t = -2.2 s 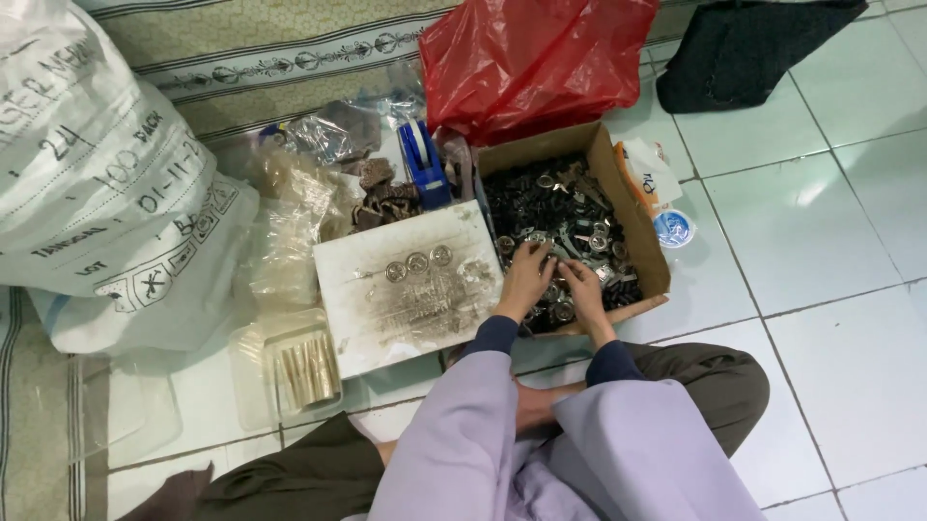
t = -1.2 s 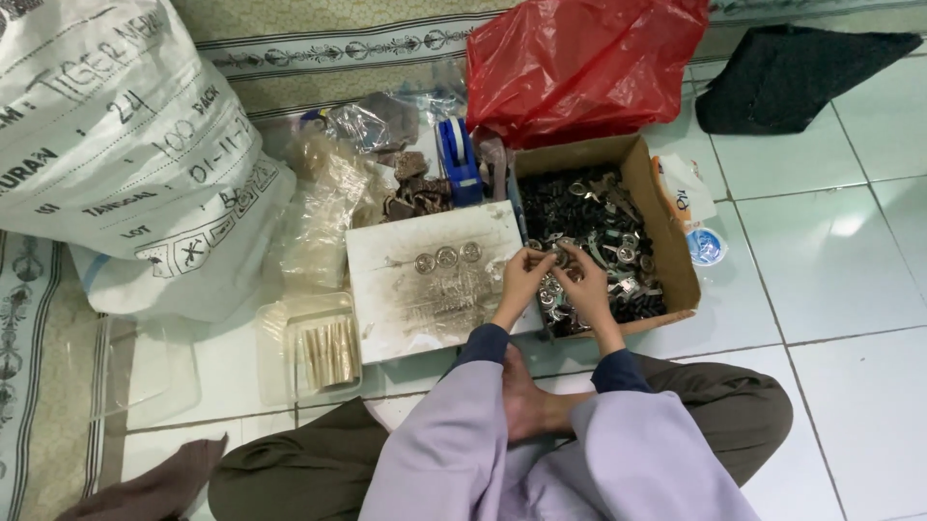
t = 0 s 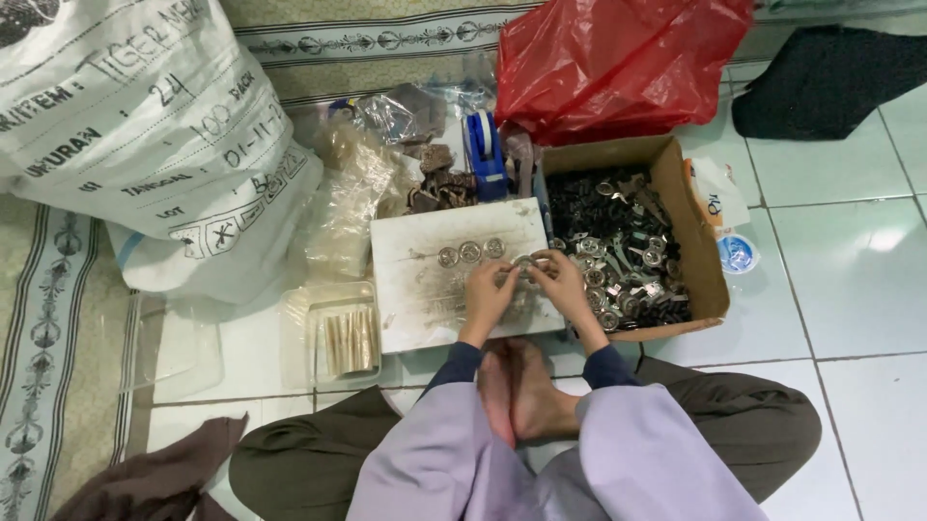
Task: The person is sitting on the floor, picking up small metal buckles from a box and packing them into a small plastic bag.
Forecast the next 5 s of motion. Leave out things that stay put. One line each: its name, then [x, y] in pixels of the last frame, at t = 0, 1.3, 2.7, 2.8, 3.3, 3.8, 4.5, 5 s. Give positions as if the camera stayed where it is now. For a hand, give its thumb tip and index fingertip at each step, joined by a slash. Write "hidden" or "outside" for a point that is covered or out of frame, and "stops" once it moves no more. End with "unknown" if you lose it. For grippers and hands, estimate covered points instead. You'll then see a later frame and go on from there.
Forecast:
round metal buckle: [523, 266] [502, 262] stops
round metal buckle: hidden hidden [603, 271] [605, 271] [528, 261] [479, 267] stops
left hand: [517, 268]/[512, 267] [490, 275]/[478, 253] [590, 267]/[589, 269] [595, 267]/[593, 270] [527, 267]/[522, 266] [476, 272]/[473, 258] [486, 268]/[474, 248] [570, 249]/[558, 217]
right hand: [530, 268]/[532, 257] [519, 261]/[508, 239] [602, 270]/[598, 260] [608, 264]/[603, 258] [533, 264]/[535, 261] [495, 271]/[499, 246] [497, 264]/[501, 239] [604, 247]/[609, 238]

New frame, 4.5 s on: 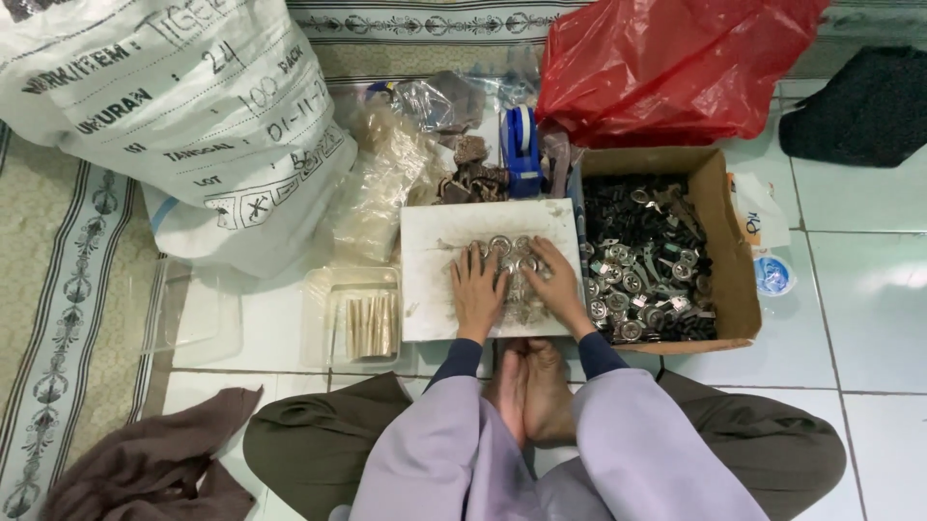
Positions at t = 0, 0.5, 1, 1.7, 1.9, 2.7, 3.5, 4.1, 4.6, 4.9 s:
round metal buckle: hidden hidden hidden hidden [632, 273] [481, 264] stops
left hand: [508, 270]/[498, 249] [598, 260]/[588, 226] [621, 303]/[630, 284] [632, 278]/[633, 262] [634, 279]/[641, 268] [481, 262]/[473, 258] [488, 270]/[477, 240] [621, 272]/[624, 244] [608, 288]/[606, 294] [611, 285]/[610, 294]
right hand: [520, 268]/[526, 242] [631, 259]/[636, 250] [622, 297]/[615, 279] [627, 283]/[627, 274] [638, 279]/[639, 259] [502, 273]/[506, 248] [510, 258]/[505, 241] [624, 287]/[643, 250] [616, 311]/[620, 271] [622, 302]/[623, 276]

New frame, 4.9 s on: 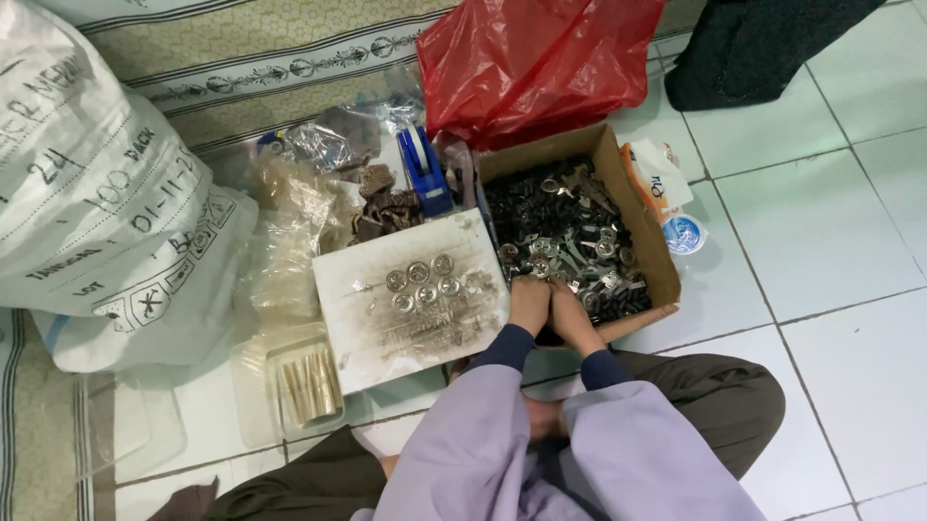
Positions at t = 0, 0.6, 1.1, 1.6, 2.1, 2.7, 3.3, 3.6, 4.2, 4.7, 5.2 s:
round metal buckle: hidden [553, 273] [464, 286] [454, 303] [455, 298] stops
round metal buckle: hidden hidden hidden hidden hidden hidden hidden hidden hidden [521, 268] [433, 309]
left hand: [537, 290]/[539, 299] [551, 275]/[551, 269] [417, 302]/[414, 279] [424, 312]/[419, 293] [428, 312]/[421, 289] [522, 277]/[524, 249] [536, 276]/[532, 277] [537, 272]/[536, 271] [536, 276]/[538, 287] [510, 271]/[505, 261] [426, 309]/[417, 295]
right hand: [547, 306]/[543, 280] [560, 277]/[561, 269] [462, 306]/[454, 299] [442, 312]/[437, 287] [443, 311]/[433, 286] [541, 255]/[552, 226] [551, 283]/[551, 253] [545, 278]/[553, 262] [543, 296]/[545, 274] [542, 267]/[546, 250] [446, 305]/[438, 277]

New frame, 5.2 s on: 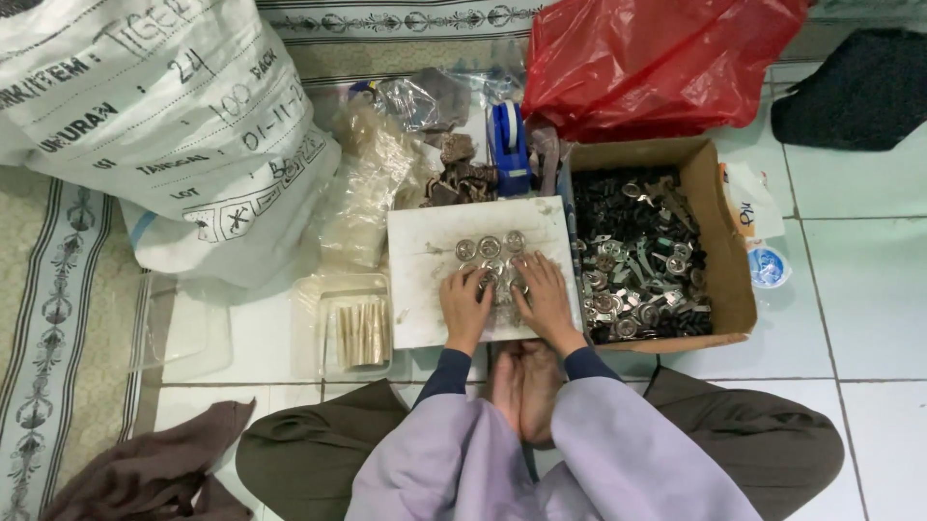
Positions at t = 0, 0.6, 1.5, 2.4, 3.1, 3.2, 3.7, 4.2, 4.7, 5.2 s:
round metal buckle: hidden hidden hidden hidden [629, 289] [630, 284] [636, 275] [590, 271] [474, 294] [477, 295]
left hand: [492, 287]/[486, 271] [504, 292]/[498, 272] [602, 290]/[609, 259] [614, 284]/[611, 280] [634, 274]/[627, 268] [638, 271]/[631, 263] [633, 263]/[627, 260] [595, 277]/[590, 263] [474, 304]/[478, 294] [477, 291]/[469, 266]
right hand: [513, 287]/[512, 259] [516, 283]/[514, 260] [605, 317]/[611, 274] [629, 288]/[629, 282] [640, 277]/[642, 274] [640, 277]/[641, 277] [652, 272]/[654, 269] [599, 280]/[600, 276] [503, 298]/[508, 269] [496, 297]/[505, 262]

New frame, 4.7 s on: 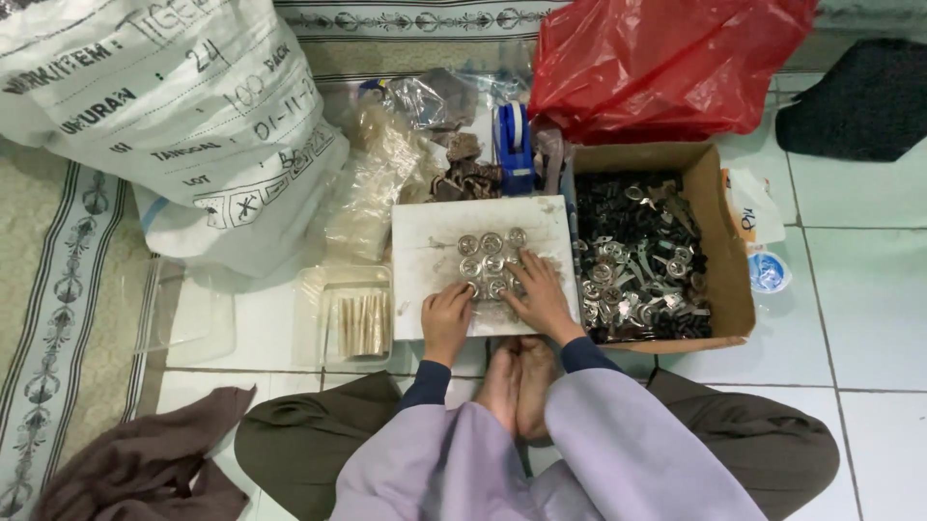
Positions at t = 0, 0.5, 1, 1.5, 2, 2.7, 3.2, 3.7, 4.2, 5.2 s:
round metal buckle: hidden hidden hidden hidden hidden [642, 268] [551, 259] [449, 264] [450, 265] [445, 272]
left hand: [470, 299]/[474, 288] [474, 286]/[467, 260] [472, 273]/[464, 246] [633, 278]/[649, 250] [609, 279]/[614, 257] [646, 266]/[641, 260] [551, 256]/[551, 251] [450, 262]/[443, 254] [451, 261]/[445, 251] [338, 246]/[323, 230]
right hand: [500, 293]/[505, 264] [493, 292]/[502, 258] [569, 253]/[565, 231] [615, 290]/[635, 256] [616, 298]/[618, 276] [649, 270]/[647, 266] [628, 266]/[635, 252] [486, 282]/[493, 243] [491, 269]/[493, 245] [343, 241]/[363, 228]

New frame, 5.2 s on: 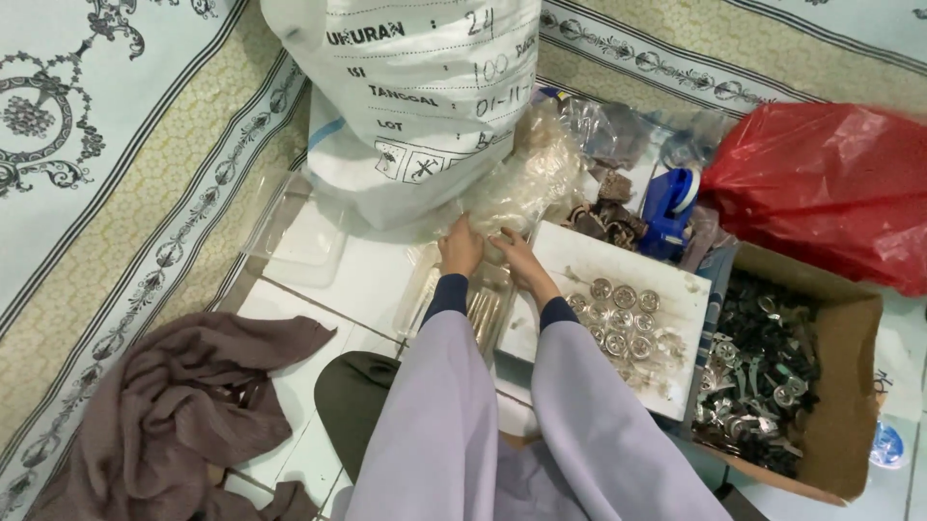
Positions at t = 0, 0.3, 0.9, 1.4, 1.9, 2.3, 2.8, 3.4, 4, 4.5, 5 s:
small clear plastic bag: [490, 220] [494, 229] [567, 253] [566, 314] [576, 326] [559, 314] [569, 317] [585, 323] [585, 324] [576, 316] [565, 310]
left hand: [477, 235]/[467, 215] [475, 229]/[476, 223] [552, 235]/[555, 229] [510, 269]/[501, 261] [593, 355]/[588, 339] [570, 315]/[570, 313] [602, 331]/[595, 325] [621, 343]/[618, 336] [620, 342]/[618, 338] [608, 338]/[607, 335] [601, 312]/[598, 307]
right hand: [487, 234]/[502, 228] [492, 240]/[509, 225] [588, 285]/[587, 287] [625, 340]/[620, 331] [601, 318]/[600, 313] [620, 314]/[611, 307] [614, 363]/[617, 337] [635, 340]/[640, 325] [630, 325]/[648, 314] [613, 328]/[611, 326] [612, 309]/[608, 290]

